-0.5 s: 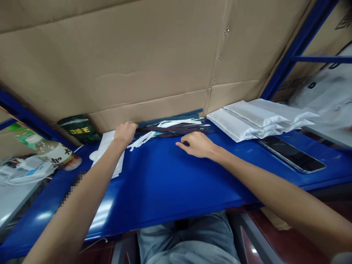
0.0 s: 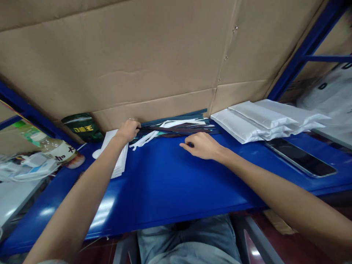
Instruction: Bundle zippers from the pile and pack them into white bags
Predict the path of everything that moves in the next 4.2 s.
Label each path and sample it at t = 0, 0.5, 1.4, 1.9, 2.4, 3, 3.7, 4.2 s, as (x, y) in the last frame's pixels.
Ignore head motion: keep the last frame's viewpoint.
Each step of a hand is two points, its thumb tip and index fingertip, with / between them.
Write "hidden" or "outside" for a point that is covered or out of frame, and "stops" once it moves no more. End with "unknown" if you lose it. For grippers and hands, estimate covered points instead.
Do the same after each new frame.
bunch of dark brown zippers: (172, 130) (171, 135) (174, 144) (171, 143) (164, 138) (164, 138) (164, 142) (178, 145)
left hand: (138, 130)/(141, 128) (154, 146)/(160, 144) (170, 152)/(171, 153) (173, 156)/(172, 154) (140, 137)/(139, 139) (163, 151)/(159, 152) (169, 156)/(168, 157) (134, 155)/(127, 163)
right hand: (182, 145)/(190, 150) (178, 147)/(172, 137) (172, 156)/(174, 157) (172, 157)/(175, 160) (189, 140)/(189, 142) (185, 146)/(182, 146) (176, 155)/(173, 154) (230, 137)/(227, 135)

